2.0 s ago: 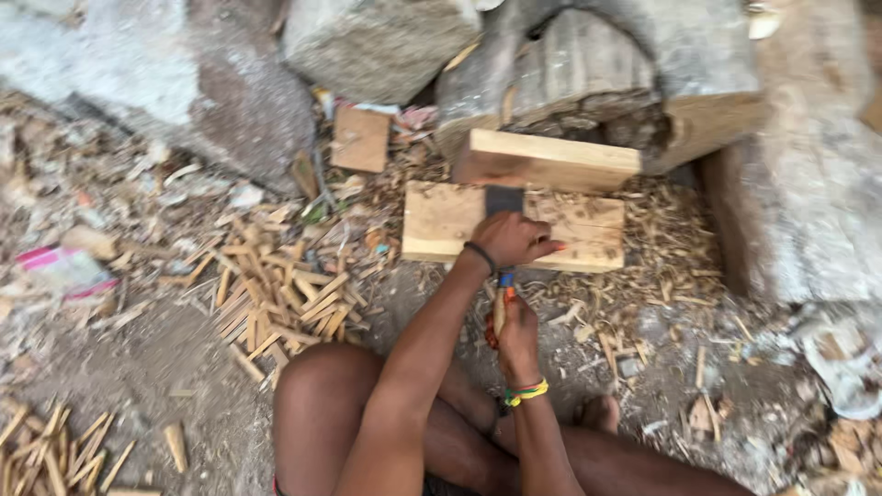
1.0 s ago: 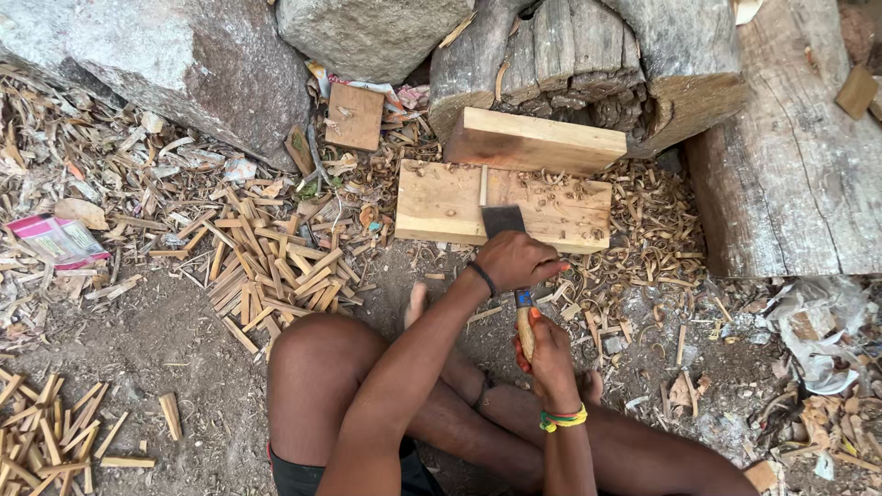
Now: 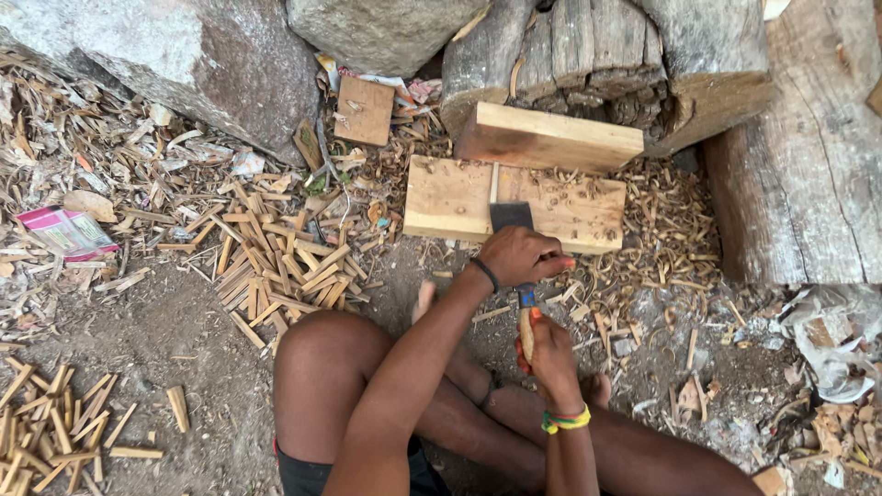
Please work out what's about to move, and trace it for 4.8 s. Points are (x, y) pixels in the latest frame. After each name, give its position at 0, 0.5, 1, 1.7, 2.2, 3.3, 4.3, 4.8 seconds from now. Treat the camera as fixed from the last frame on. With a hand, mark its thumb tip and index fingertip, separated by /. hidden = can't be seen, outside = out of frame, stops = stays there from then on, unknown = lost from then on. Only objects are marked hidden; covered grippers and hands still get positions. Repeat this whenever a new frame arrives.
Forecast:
wide-bladed chisel with wooden handle: (524, 281) (512, 282) (508, 242) (543, 277) (544, 282) (530, 282) (518, 248) (532, 242)
left hand: (569, 265)/(554, 260) (560, 257)/(547, 256) (560, 220)/(550, 218) (551, 232)/(545, 222) (508, 204)/(509, 182) (581, 271)/(558, 264) (556, 217)/(566, 215) (588, 217)/(573, 219)
right hand: (539, 316)/(519, 331) (518, 313)/(500, 329) (511, 273)/(494, 288) (548, 311)/(529, 321) (544, 316)/(531, 320) (546, 321)/(521, 328) (522, 278)/(508, 297) (547, 272)/(526, 286)

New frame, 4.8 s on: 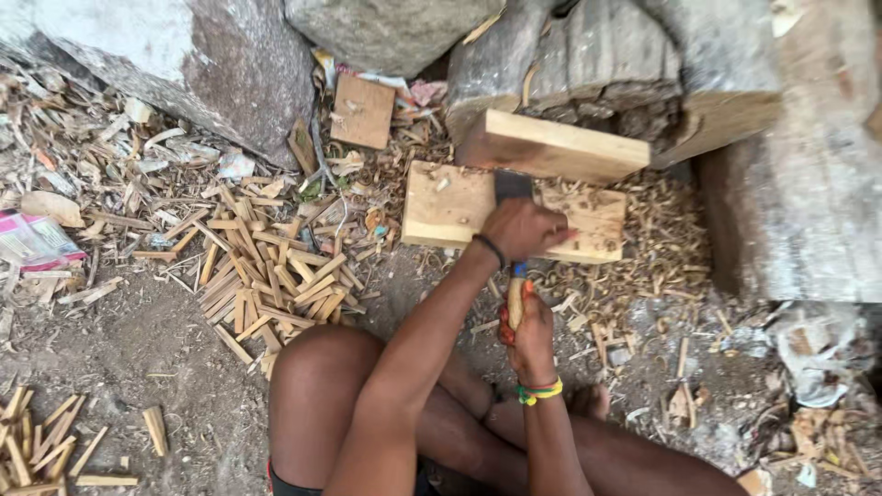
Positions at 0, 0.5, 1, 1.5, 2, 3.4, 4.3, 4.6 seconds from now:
wide-bladed chisel with wooden handle: (518, 255) (524, 288) (520, 288) (512, 289) (516, 287) (514, 250) (543, 298) (539, 296)
left hand: (575, 233)/(559, 233) (575, 278)/(552, 276) (568, 275)/(548, 272) (563, 270)/(547, 266) (567, 271)/(545, 269) (568, 220)/(552, 222) (507, 216)/(498, 185) (504, 216)/(503, 196)
right hand: (532, 286)/(510, 299) (534, 320)/(513, 332) (532, 319)/(513, 335) (525, 320)/(506, 336) (529, 320)/(508, 333) (520, 282)/(503, 299) (545, 334)/(525, 341) (543, 331)/(522, 343)

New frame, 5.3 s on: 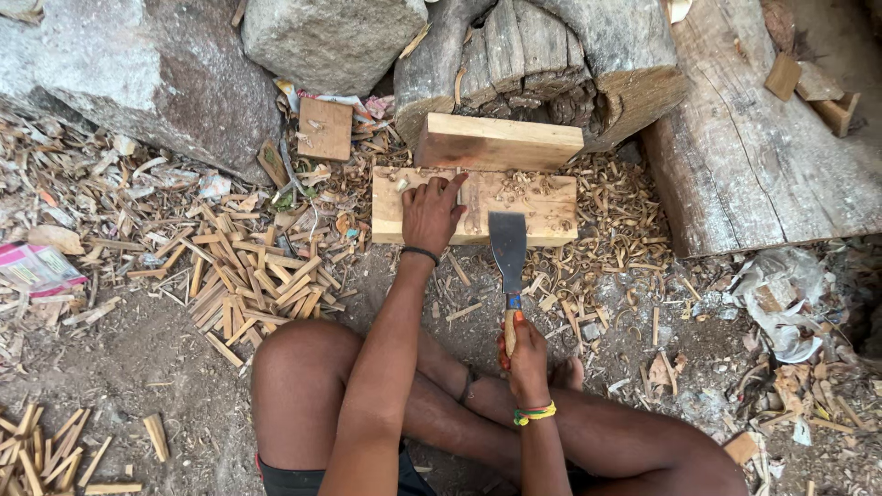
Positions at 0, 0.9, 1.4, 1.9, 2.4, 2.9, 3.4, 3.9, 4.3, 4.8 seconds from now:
wide-bladed chisel with wooden handle: (513, 285) (504, 282) (507, 282) (494, 281) (492, 279) (493, 278) (493, 278) (484, 281) (483, 276) (482, 247)
left hand: (464, 209)/(462, 173) (501, 230)/(488, 201) (523, 265)/(519, 217) (540, 266)/(511, 264) (539, 261)/(514, 259) (538, 260)/(510, 258) (537, 258)/(510, 258) (529, 251)/(509, 251) (528, 247)/(507, 246) (529, 223)/(508, 222)
right hand: (521, 314)/(503, 327) (516, 313)/(500, 326) (520, 315)/(503, 327) (513, 311)/(494, 327) (513, 311)/(491, 327) (515, 309)/(492, 325) (514, 309)/(493, 326) (496, 312)/(481, 331) (493, 303)/(477, 320) (488, 271)/(472, 290)

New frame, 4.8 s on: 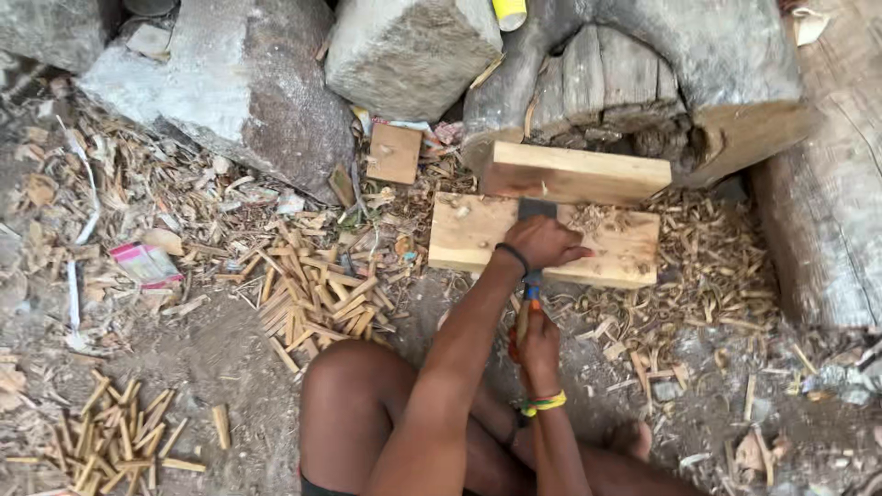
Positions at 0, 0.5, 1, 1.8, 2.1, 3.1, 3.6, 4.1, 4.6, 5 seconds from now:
wide-bladed chisel with wooden handle: (533, 276) (585, 290) (579, 320) (565, 332) (552, 322) (553, 321) (548, 322) (563, 318) (551, 315) (571, 311)
left hand: (589, 256)/(566, 250) (541, 252)/(526, 230) (522, 249)/(520, 227) (583, 290)/(579, 236) (606, 311)/(603, 288) (604, 301)/(596, 291) (606, 300)/(588, 291) (606, 281)/(588, 281) (611, 284)/(588, 281) (617, 267)/(599, 272)
right hand: (536, 303)/(517, 319) (591, 327)/(559, 335) (587, 357)/(563, 365) (575, 369)/(555, 382) (566, 359)/(546, 371) (569, 357)/(550, 372) (558, 360)/(538, 370) (584, 353)/(569, 369) (557, 350)/(541, 364) (589, 344)/(574, 364)

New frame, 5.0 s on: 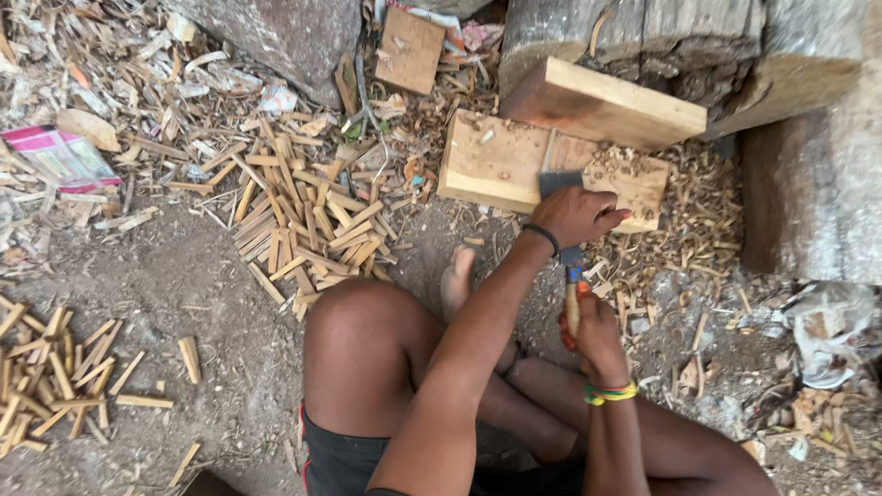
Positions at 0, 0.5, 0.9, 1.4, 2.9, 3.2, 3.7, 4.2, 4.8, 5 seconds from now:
wide-bladed chisel with wooden handle: (571, 258) (545, 261) (557, 256) (547, 258) (537, 224) (696, 271) (563, 266) (540, 254) (543, 219) (542, 223)
left hand: (627, 217)/(601, 219) (615, 226)/(590, 224) (618, 214)/(604, 215) (614, 212)/(596, 214) (618, 217)/(593, 213) (615, 243)/(592, 234) (623, 262)/(612, 241) (584, 216)/(582, 215) (589, 186)/(580, 191) (577, 191)/(584, 188)
right hand: (586, 290)/(568, 308) (544, 291)/(525, 307) (561, 289)/(543, 302) (550, 292)/(531, 307) (545, 247)/(516, 264) (678, 307)/(637, 305) (568, 298)/(546, 312) (545, 284)/(526, 297) (543, 245)/(520, 258) (549, 245)/(525, 263)

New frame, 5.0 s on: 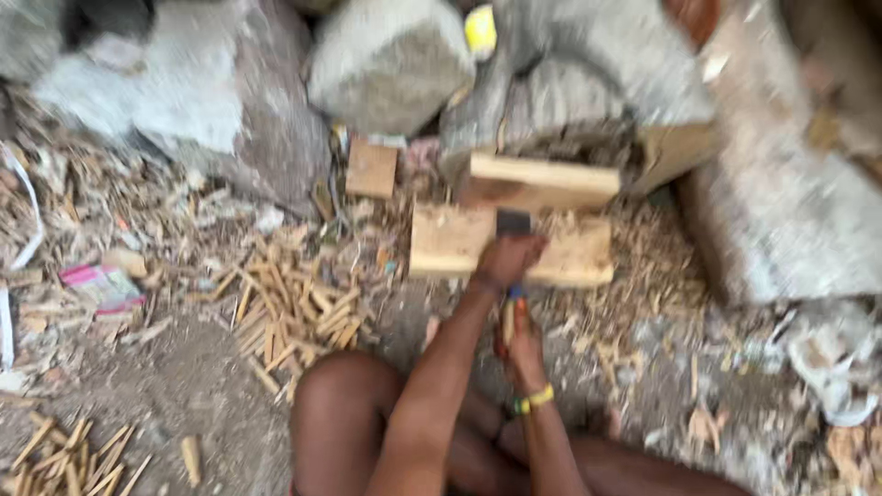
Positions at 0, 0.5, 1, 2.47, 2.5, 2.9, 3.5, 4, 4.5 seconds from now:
wide-bladed chisel with wooden handle: (515, 278) (619, 317) (562, 304) (544, 289) (545, 291) (543, 294) (535, 300) (526, 304) (528, 305)
short split wooden stick: hidden hidden hidden hidden hidden hidden (243, 308) (367, 274) (491, 239)
left hand: (540, 247)/(546, 243) (508, 249)/(487, 224) (495, 224)/(488, 217) (76, 484)/outside (76, 486)/outside (225, 346)/(219, 339) (239, 317)/(231, 312) (300, 299)/(295, 289) (482, 223)/(485, 224)
right hand: (525, 297)/(507, 317) (615, 347)/(589, 354) (562, 336)/(542, 344) (547, 313)/(531, 325) (546, 313)/(531, 325) (546, 312)/(529, 325) (536, 323)/(520, 335) (528, 337)/(511, 343) (529, 336)/(512, 345)

